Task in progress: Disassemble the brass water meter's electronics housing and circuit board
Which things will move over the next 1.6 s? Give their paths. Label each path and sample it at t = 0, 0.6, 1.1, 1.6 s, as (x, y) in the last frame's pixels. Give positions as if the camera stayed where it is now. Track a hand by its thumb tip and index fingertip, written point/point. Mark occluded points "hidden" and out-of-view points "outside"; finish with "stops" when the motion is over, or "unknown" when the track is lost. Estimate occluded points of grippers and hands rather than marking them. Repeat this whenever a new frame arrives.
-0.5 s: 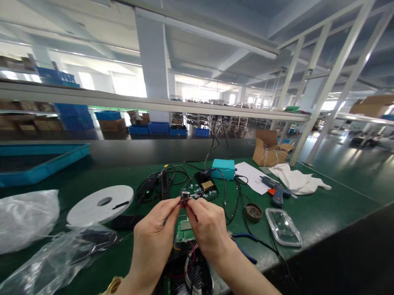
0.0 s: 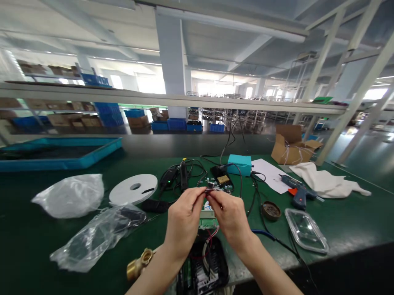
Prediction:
gray cable with round metal sensors: (209, 188) (206, 191) (206, 194) (208, 199)
left hand: (203, 196)/(207, 190) (199, 201)/(205, 193) (201, 200)/(202, 204) (199, 208)/(204, 211)
right hand: (209, 197)/(203, 197) (203, 200)/(199, 200) (203, 201)/(202, 201) (206, 202)/(210, 209)

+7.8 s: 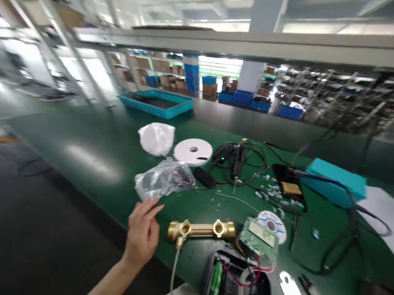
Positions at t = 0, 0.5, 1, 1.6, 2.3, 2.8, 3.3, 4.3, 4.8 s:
brass water meter body: (202, 230) (202, 230) (202, 230) (201, 233) (194, 237) stops
small white sealing ring: hidden hidden hidden hidden (166, 227) (138, 170) hidden hidden hidden
left hand: (151, 221)/(160, 210) (122, 222)/(129, 218) (138, 222)/(148, 223) (180, 243)/(184, 244) (162, 224)/(166, 232) (137, 175)/(139, 177) (146, 162)/(150, 164) (118, 197)/(122, 185) (123, 199)/(124, 188)

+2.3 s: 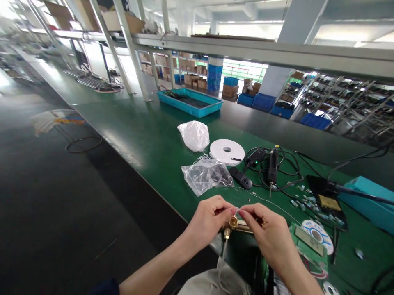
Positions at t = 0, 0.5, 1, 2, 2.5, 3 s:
small white sealing ring: (237, 212) (201, 162) hidden hidden hidden hidden
left hand: (235, 210)/(237, 217) (201, 165)/(201, 168) (196, 156)/(199, 157) (182, 182)/(185, 172) (179, 183)/(178, 175) (172, 183)/(175, 179)
right hand: (243, 214)/(238, 217) (236, 211)/(232, 203) (233, 218)/(227, 216) (203, 232)/(200, 223) unknown

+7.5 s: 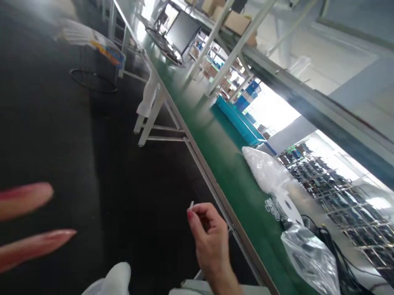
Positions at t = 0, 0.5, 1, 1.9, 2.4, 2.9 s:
small white sealing ring: (191, 206) (296, 187) (289, 183) hidden hidden hidden
right hand: (189, 214)/(187, 216) (295, 186)/(296, 190) (291, 183)/(291, 186) unknown

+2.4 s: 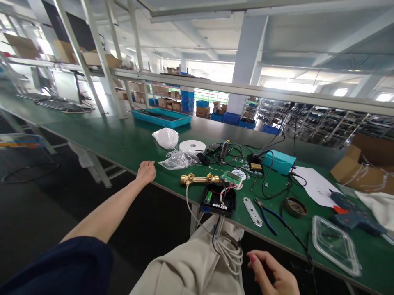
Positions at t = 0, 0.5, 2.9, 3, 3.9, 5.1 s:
small black O-ring: hidden hidden hidden hidden (172, 160) (188, 161)
left hand: (158, 167)/(156, 163) (156, 166)/(155, 161) (182, 158)/(183, 158) (179, 159)/(180, 162) (169, 160)/(170, 163) (175, 162)/(175, 164)

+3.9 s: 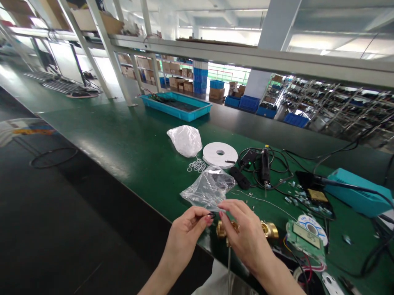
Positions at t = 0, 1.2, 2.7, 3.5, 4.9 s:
brass water meter body: (247, 230) (247, 230) (240, 229) (249, 229) (248, 230)
small black O-ring: (215, 215) (250, 228) (236, 228) hidden hidden
small black O-ring: (211, 216) (225, 226) (226, 232) hidden hidden
left hand: (211, 217)/(212, 220) (227, 232)/(226, 234) (226, 233)/(225, 235) (239, 234)/(239, 222) (239, 234)/(242, 231)
right hand: (223, 215)/(217, 209) (255, 239)/(253, 243) (241, 232)/(236, 231) (271, 233)/(270, 234) (273, 239)/(270, 240)

